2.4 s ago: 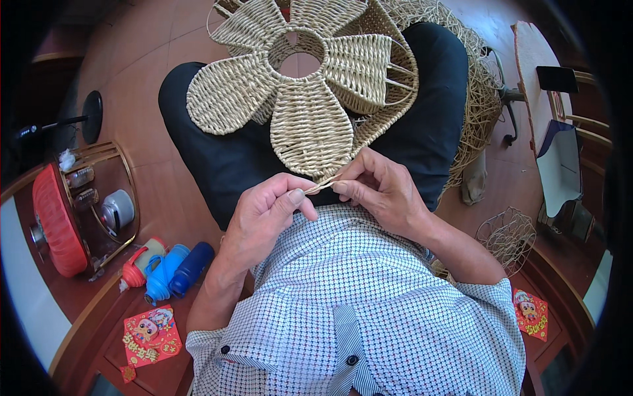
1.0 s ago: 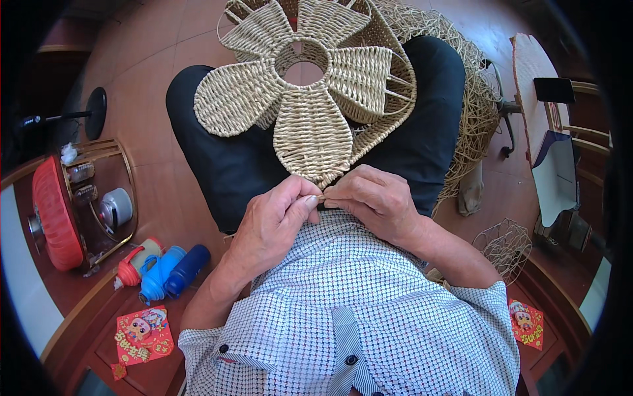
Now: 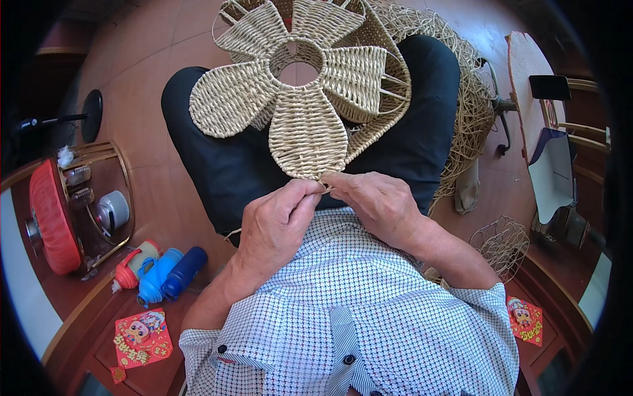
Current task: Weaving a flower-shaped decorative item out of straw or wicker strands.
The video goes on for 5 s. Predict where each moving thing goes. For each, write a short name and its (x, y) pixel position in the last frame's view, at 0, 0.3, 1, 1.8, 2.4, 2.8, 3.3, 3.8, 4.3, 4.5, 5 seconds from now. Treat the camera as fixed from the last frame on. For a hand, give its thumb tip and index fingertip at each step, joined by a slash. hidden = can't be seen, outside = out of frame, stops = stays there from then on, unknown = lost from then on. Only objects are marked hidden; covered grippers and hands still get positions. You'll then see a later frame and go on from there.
left hand: (311, 195)/(315, 185) (313, 197)/(314, 188) (314, 195)/(315, 193) (318, 198)/(319, 193) (312, 197)/(313, 190) (312, 198)/(314, 194) (316, 202)/(322, 192) (312, 198)/(310, 192) (314, 202)/(316, 195) (321, 201)/(325, 193) (321, 195)/(319, 189)
right hand: (338, 197)/(332, 178) (342, 190)/(333, 176) (337, 203)/(329, 185) (337, 198)/(340, 184) (352, 186)/(353, 167) (333, 203)/(332, 185) (338, 193)/(334, 192) (342, 194)/(344, 170) (332, 194)/(330, 196) (340, 188)/(335, 196) (333, 206)/(332, 187)

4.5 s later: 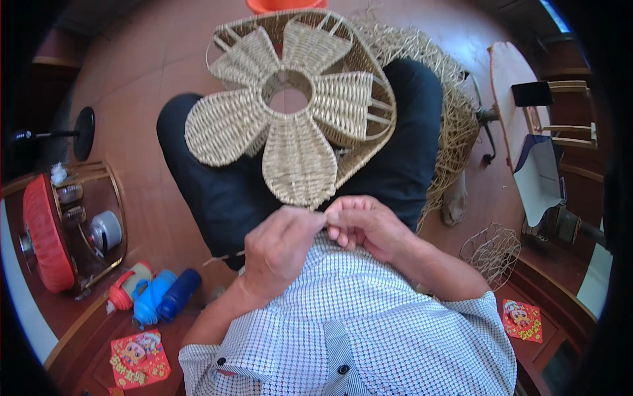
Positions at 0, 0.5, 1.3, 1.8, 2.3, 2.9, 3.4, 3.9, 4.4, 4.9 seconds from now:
loose straw strand: (324, 221) (312, 218) (244, 253) (241, 263) (244, 266) (242, 252) (240, 258) (304, 234) (323, 231) (308, 227)
left hand: (314, 226)/(318, 218) (314, 220)/(312, 213) (330, 230)/(331, 220) (324, 216)/(322, 211) (329, 219)/(328, 218) (326, 232)/(325, 226) (322, 235)/(321, 226) (320, 232)/(319, 227) (319, 233)/(321, 231) (308, 234)/(308, 230)
right hand: (331, 212)/(327, 220) (325, 229)/(324, 212) (343, 219)/(348, 225) (345, 220)/(353, 212) (342, 224)/(344, 216) (343, 219)/(348, 225) (333, 228)/(338, 228) (328, 231)/(334, 225) (323, 229)/(333, 224) (312, 226)/(332, 225)

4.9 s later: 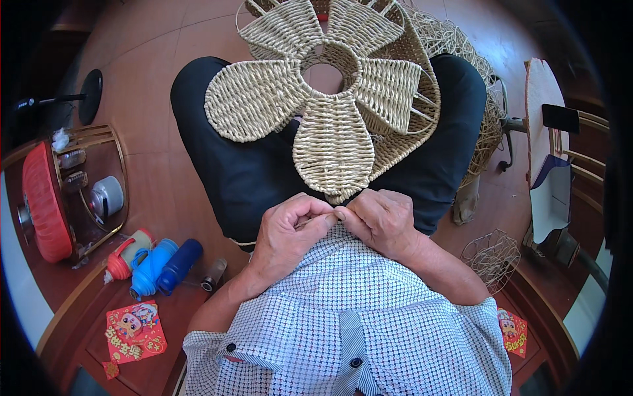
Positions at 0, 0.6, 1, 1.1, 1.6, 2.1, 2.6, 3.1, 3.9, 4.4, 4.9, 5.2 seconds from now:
loose straw strand: (332, 213) (337, 213) (338, 215) (335, 211) (284, 171) (294, 171) (289, 174) (308, 168) (292, 172) (293, 171) (281, 207) (280, 206)
left hand: (332, 220)/(332, 216) (329, 215)/(329, 213) (331, 216)/(333, 213) (326, 214)/(330, 210) (275, 175)/(276, 171) (295, 172)/(300, 169) (280, 178)/(281, 171) (299, 177)/(300, 169) (312, 167)/(299, 133) (316, 167)/(311, 134) (319, 170)/(325, 135) (319, 171)/(326, 134)
right hand: (336, 212)/(358, 214) (336, 220)/(348, 211) (339, 220)/(351, 211) (341, 214)/(352, 208) (332, 185)/(328, 170) (335, 188)/(329, 172) (343, 184)/(342, 164) (363, 177)/(360, 161) (357, 181)/(354, 164) (347, 186)/(342, 168) (343, 180)/(346, 169) (340, 176)/(346, 170)

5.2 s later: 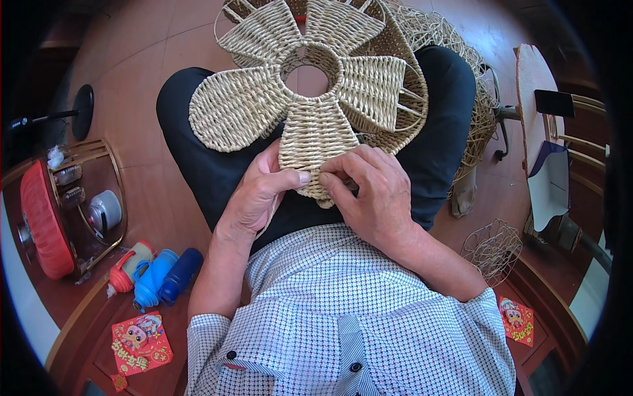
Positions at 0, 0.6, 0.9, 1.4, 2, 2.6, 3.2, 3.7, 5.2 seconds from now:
loose straw strand: (271, 213) (279, 187) (264, 204) (240, 233) (247, 227) (251, 221) (252, 218) hidden (273, 179)
left hand: (307, 176)/(314, 137) (299, 197)/(296, 144) (309, 181)/(314, 154) (320, 169)/(319, 161) (328, 170)/(336, 163) (321, 182)/(340, 163) (329, 170)/(345, 150) (300, 167)/(307, 145) (280, 177)/(284, 175)
right hand: (330, 179)/(335, 172) (330, 170)/(335, 164) (344, 167)/(347, 165) (367, 162)/(364, 129) (361, 165)/(338, 140) (365, 168)/(343, 137) (361, 160)/(339, 137) (366, 163)/(354, 126) (333, 169)/(344, 154)

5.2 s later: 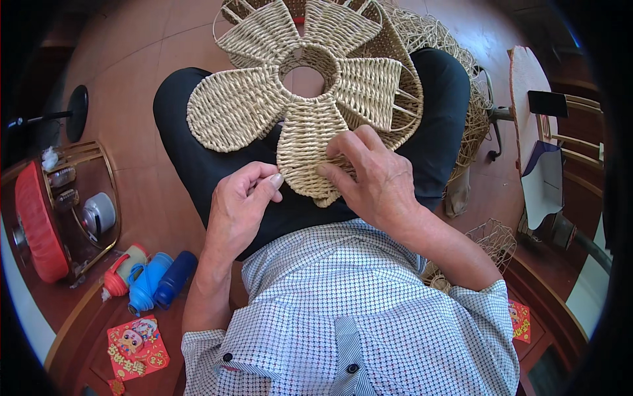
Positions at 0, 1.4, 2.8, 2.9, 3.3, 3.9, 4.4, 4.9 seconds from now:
woven straw flower-shaped basket: (308, 89) (272, 86) (314, 91) (314, 90) (313, 93) (325, 79) (307, 86) (305, 84)
loose straw strand: (269, 180) (225, 186) stops
orange-handled scissors: hidden (249, 196) hidden hidden hidden (229, 196) (190, 213) (199, 227)
left hand: (276, 178)/(280, 176) (208, 220)/(210, 220) (356, 180)/(354, 181) (357, 180)/(355, 181) (303, 179)/(301, 180) (236, 199)/(232, 199) (190, 211)/(191, 212) (215, 222)/(223, 217)
right hand: (329, 169)/(339, 155) (296, 169)/(289, 150) (377, 169)/(369, 129) (375, 167)/(368, 130) (381, 168)/(373, 135) (391, 161)/(384, 134) (368, 157)/(360, 133) (361, 159)/(355, 134)

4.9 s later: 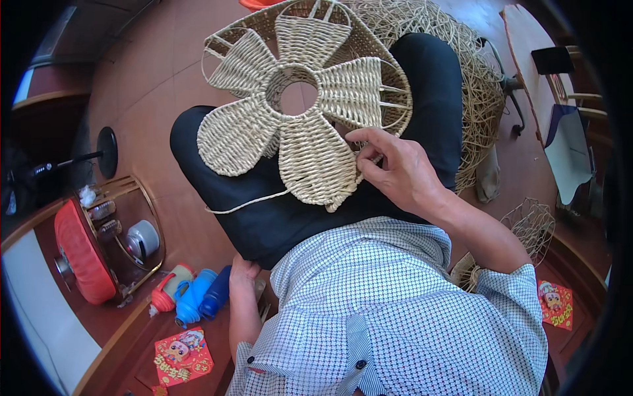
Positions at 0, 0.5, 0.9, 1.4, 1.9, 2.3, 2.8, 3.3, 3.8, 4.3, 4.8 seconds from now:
orange-handled scissors: (232, 242) (245, 269) (299, 261) (345, 230) (353, 218) (358, 205) (354, 196) (351, 215) (281, 251) (293, 250) (303, 222)
left hand: (250, 236)/(258, 230) (260, 301)/(248, 274) (325, 306)/(306, 294) (361, 262)/(354, 267) (370, 248)/(361, 264) (377, 231)/(370, 245) (376, 220)/(368, 236) (368, 246)/(362, 252) (299, 268)/(307, 265) (308, 273)/(310, 269) (325, 245)/(328, 250)
right hand: (365, 162)/(355, 139) (364, 161)/(352, 140) (365, 161)/(352, 138) (363, 159)/(348, 141) (363, 160)/(349, 140) (361, 159)/(346, 138) (362, 160)/(346, 140) (364, 154)/(354, 137) (380, 112)/(381, 92) (299, 177)/(283, 164) (307, 167)/(278, 155)

